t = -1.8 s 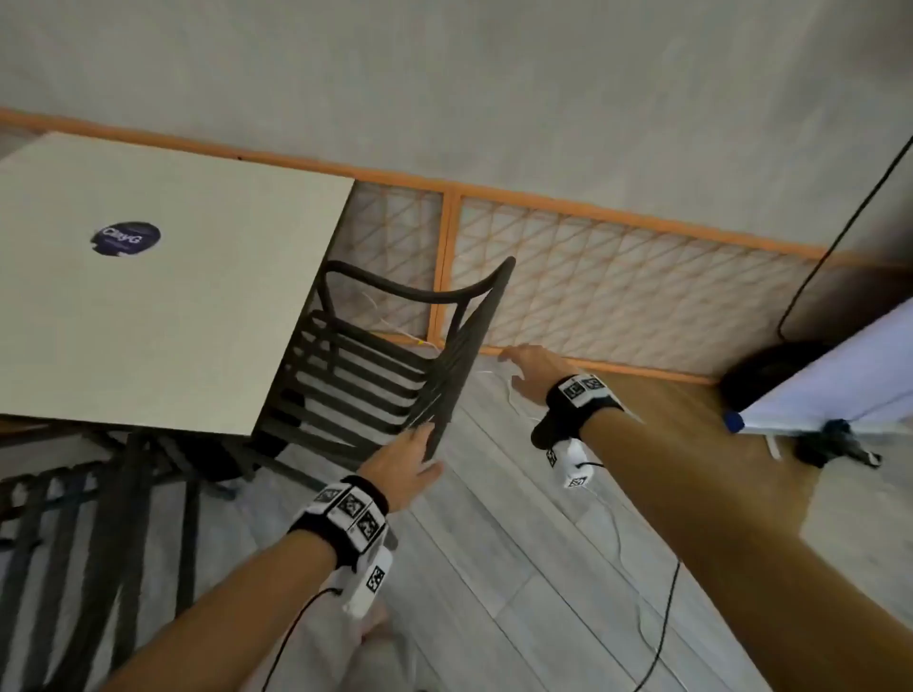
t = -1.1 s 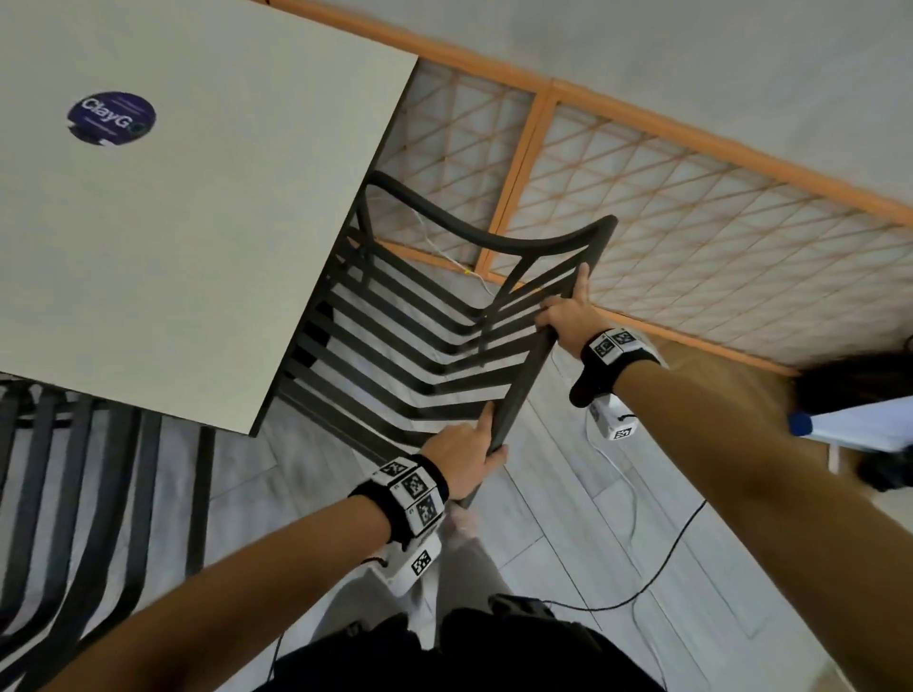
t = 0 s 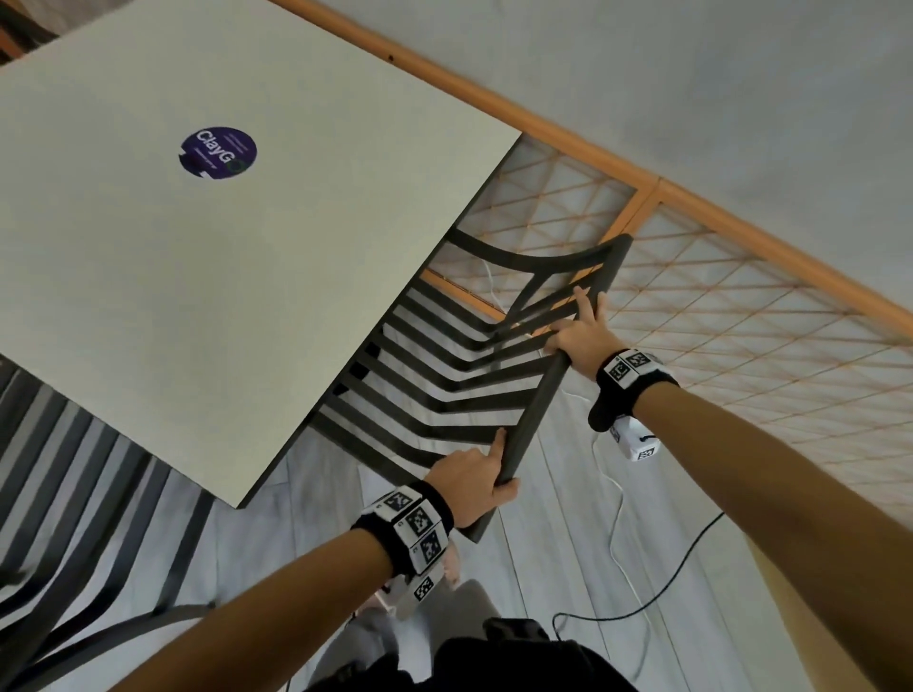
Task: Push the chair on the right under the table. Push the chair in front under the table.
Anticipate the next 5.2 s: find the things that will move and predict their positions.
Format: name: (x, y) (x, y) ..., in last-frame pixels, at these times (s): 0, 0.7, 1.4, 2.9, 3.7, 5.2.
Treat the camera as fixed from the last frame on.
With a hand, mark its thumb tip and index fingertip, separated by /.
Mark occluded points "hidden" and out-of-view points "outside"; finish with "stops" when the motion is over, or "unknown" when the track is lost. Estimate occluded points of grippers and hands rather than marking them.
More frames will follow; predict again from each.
dark slatted armchair: (475, 368) (442, 415) stops
dark slatted armchair: (83, 535) (83, 535) outside outside outside outside
left hand: (517, 474)/(502, 422) outside outside outside outside unknown
right hand: (562, 356)/(551, 355) (364, 444)/(345, 450) outside outside outside unknown

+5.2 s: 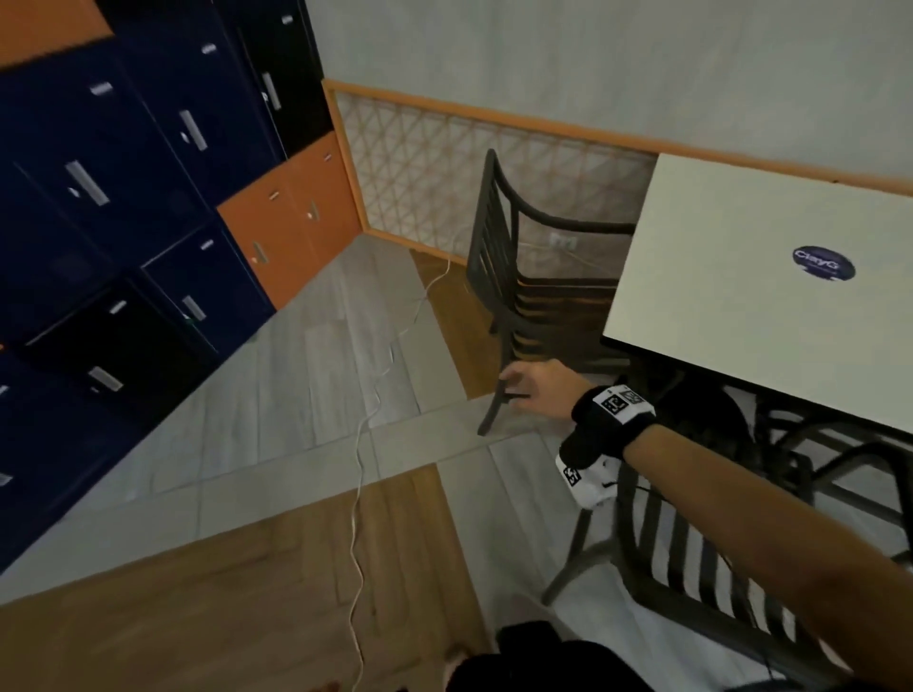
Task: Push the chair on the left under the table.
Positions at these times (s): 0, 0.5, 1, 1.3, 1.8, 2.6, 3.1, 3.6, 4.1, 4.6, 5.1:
dark slatted armchair: (542, 293) (530, 265) (517, 234) (508, 213) (519, 196) (553, 192) (560, 191) (561, 198) (564, 223) (565, 229) (568, 196)

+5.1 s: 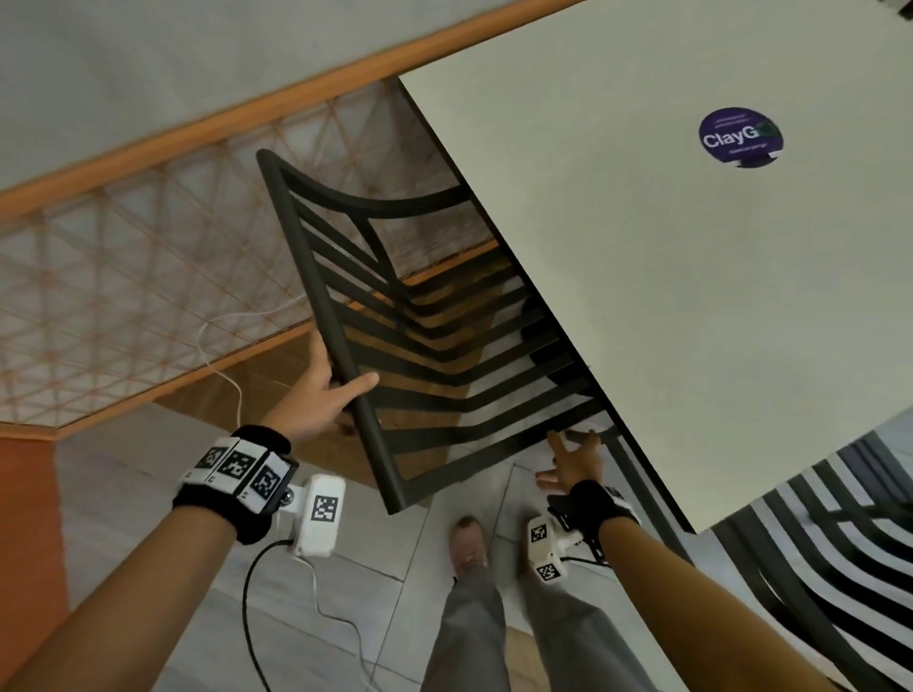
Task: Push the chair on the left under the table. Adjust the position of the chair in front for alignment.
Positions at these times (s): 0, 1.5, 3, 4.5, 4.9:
dark slatted armchair: (830, 568) outside (902, 586) (790, 470) (790, 470)
dark slatted armchair: (421, 342) (548, 398) (548, 398) (548, 398) hidden
left hand: (380, 375)/(335, 316) (821, 611)/(775, 594) (866, 667)/(800, 627) outside outside
right hand: (550, 433)/(578, 429) outside outside outside outside

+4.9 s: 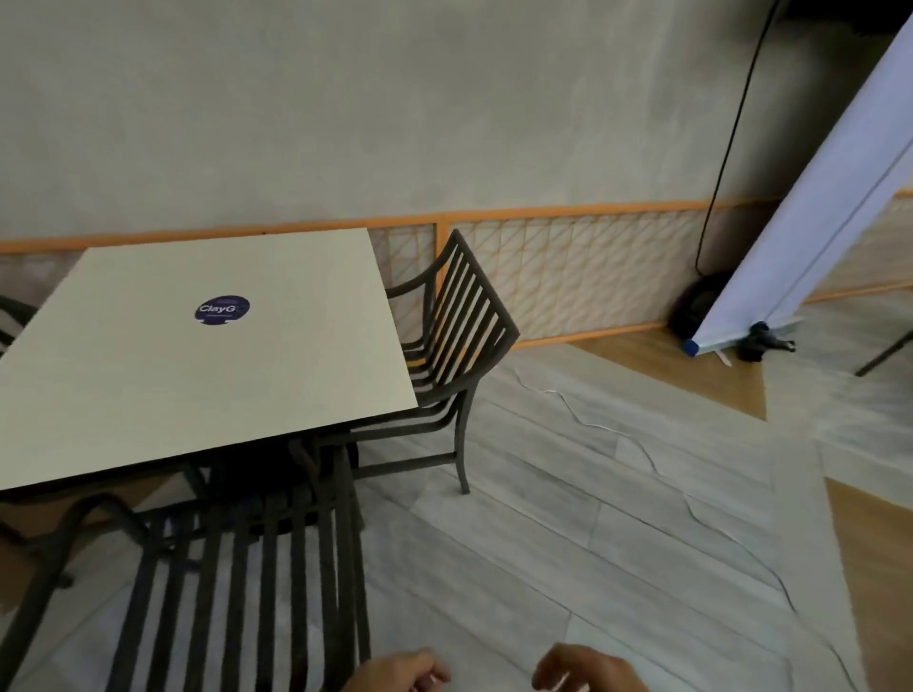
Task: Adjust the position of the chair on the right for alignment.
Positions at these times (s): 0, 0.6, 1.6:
dark slatted armchair: (437, 357) (437, 357) (442, 321)
left hand: (438, 634)/(449, 659) (463, 370)/(466, 371) (458, 384)/(463, 375)
right hand: outside (495, 342)/(488, 340) (498, 313)/(499, 284)

